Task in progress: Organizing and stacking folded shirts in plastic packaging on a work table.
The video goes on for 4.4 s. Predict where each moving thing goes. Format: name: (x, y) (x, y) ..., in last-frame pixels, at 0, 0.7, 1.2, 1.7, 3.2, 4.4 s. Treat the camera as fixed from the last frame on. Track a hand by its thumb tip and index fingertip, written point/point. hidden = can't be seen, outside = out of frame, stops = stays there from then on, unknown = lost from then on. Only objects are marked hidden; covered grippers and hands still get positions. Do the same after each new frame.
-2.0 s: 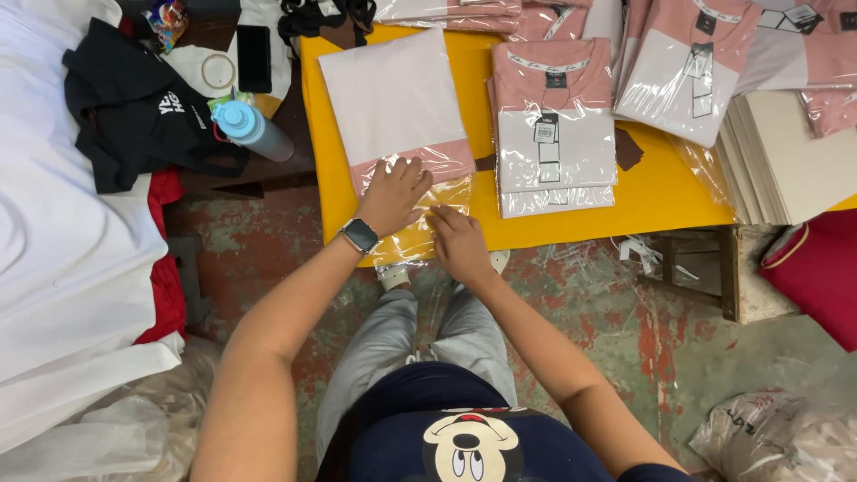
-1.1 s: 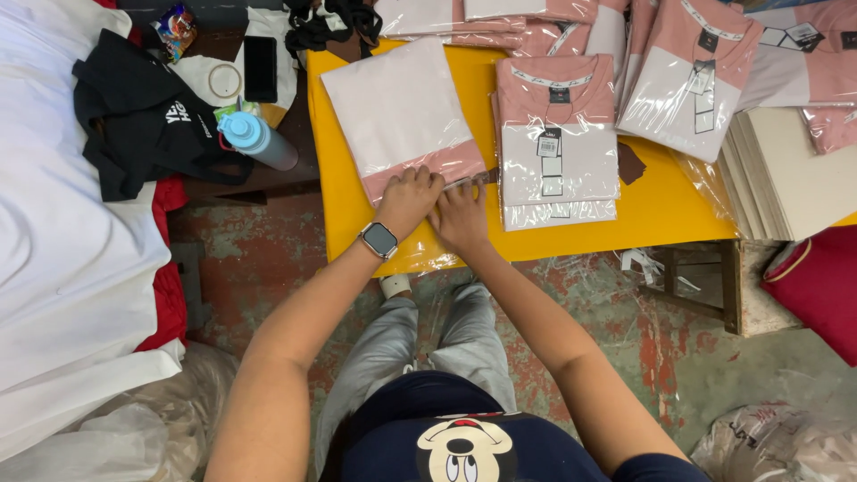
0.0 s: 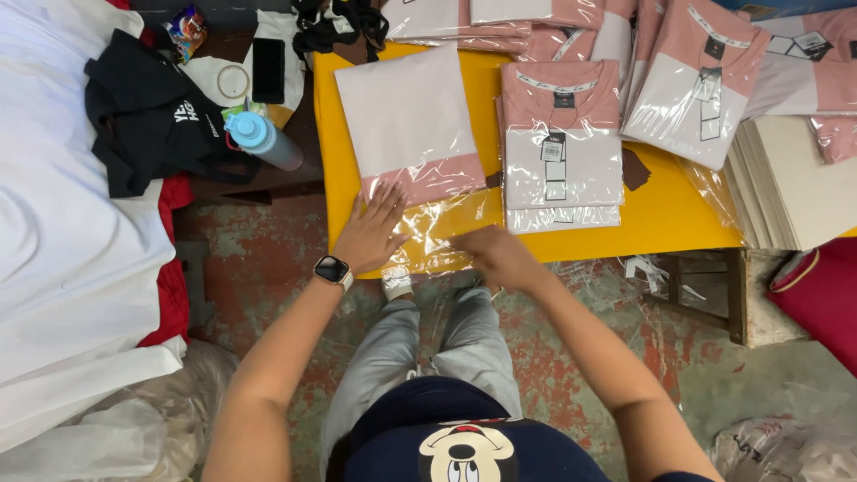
pink and white shirt in plastic bag: (408, 123) (410, 150) (416, 162) (415, 166) (406, 165) (407, 160)
left hand: (408, 232)/(408, 195) (388, 273)/(404, 242) (388, 269)/(410, 251) (375, 225)/(381, 227) (416, 200)/(398, 150) (383, 189)/(379, 187)
right hand: (472, 242)/(458, 225) (487, 242)/(473, 227) (493, 238)/(480, 239) (488, 178)/(483, 190) (455, 224)/(458, 210) (462, 234)/(471, 208)

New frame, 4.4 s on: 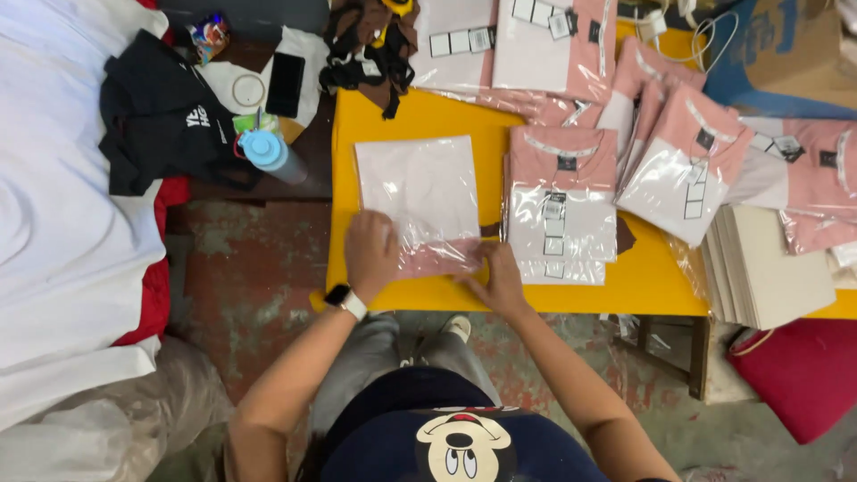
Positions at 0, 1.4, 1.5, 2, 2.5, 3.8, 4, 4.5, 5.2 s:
pink and white shirt in plastic bag: (418, 205) (413, 213) (412, 212) (422, 225) (414, 219) (411, 229) (410, 226) (408, 229) (574, 222)
pink and white shirt in plastic bag: (561, 273) (561, 273) (561, 273) (561, 273) (561, 273) (561, 273) (561, 273) (554, 289) hidden
left hand: (391, 228)/(388, 225) (362, 226)/(356, 208) (363, 204)/(347, 198) (343, 223)/(349, 218) (415, 225)/(411, 189) (368, 228)/(351, 212) (368, 226)/(358, 215) (371, 228)/(360, 216) (520, 227)/(514, 218)
right hand: (461, 281)/(473, 257) (497, 241)/(496, 238) (476, 218)/(484, 214) (492, 237)/(490, 231) (423, 222)/(425, 191) (469, 185)/(476, 160) (499, 214)/(503, 199) (579, 267)/(583, 238) (648, 245)/(628, 247)

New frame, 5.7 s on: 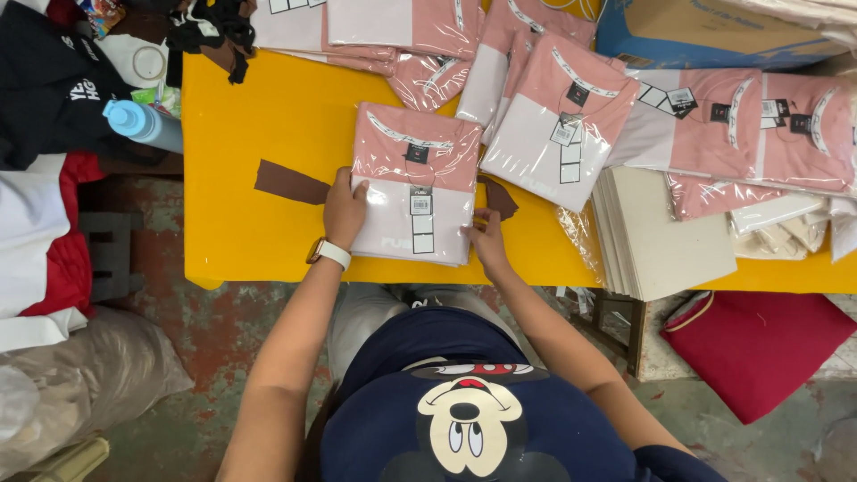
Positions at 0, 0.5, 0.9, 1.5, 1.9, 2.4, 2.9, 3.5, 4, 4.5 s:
pink and white shirt in plastic bag: (560, 122) (560, 122) (560, 122) (560, 122) (560, 122) (560, 122) (555, 123) (420, 179) stops
left hand: (365, 181)/(359, 171) (370, 182)/(358, 163) (405, 175)/(397, 133) (416, 173)/(415, 129) (416, 178)/(414, 134) (416, 176)/(415, 140) (462, 131)/(467, 133) (375, 193)/(360, 155) (373, 193)/(353, 154) (411, 197)/(412, 158)
right hand: (461, 227)/(474, 209) (447, 218)/(469, 202) (435, 181)/(440, 145) (421, 175)/(426, 139) (419, 177)/(426, 139) (420, 186)/(429, 147) (540, 191)/(532, 162) (461, 206)/(484, 181) (451, 209)/(483, 183) (560, 142)/(613, 138)

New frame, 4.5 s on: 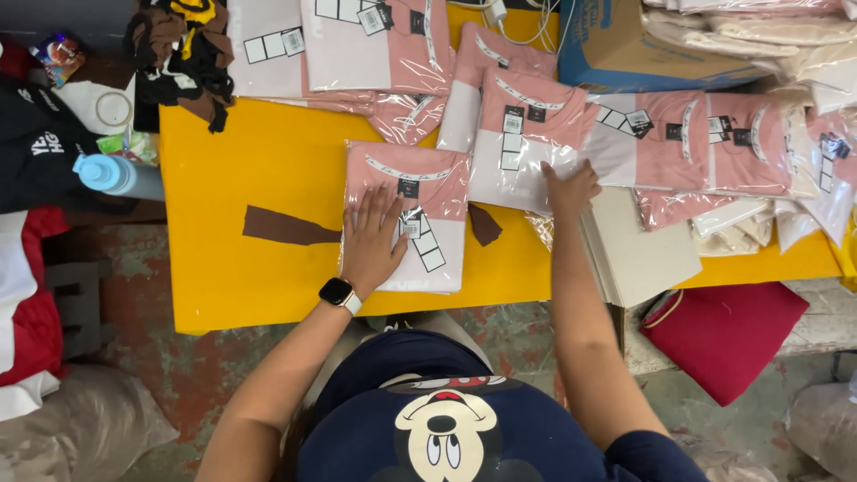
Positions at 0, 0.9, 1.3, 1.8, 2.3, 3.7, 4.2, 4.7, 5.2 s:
pink and white shirt in plastic bag: (529, 141) (412, 214) (407, 217) (407, 210) (403, 192) (402, 215) (406, 204) (406, 184) (409, 191)
left hand: (405, 232)/(403, 197) (371, 216)/(351, 176) (368, 209)/(344, 171) (383, 180)/(351, 152) (379, 178)/(350, 153) (387, 174)/(354, 132) (420, 175)/(431, 145) stops
right hand: (536, 167)/(583, 160) (459, 229)/(479, 209) (455, 212)/(486, 194) (428, 178)/(450, 149) (425, 170)/(447, 141) (431, 204)/(436, 174) (388, 252)/(370, 231) stops

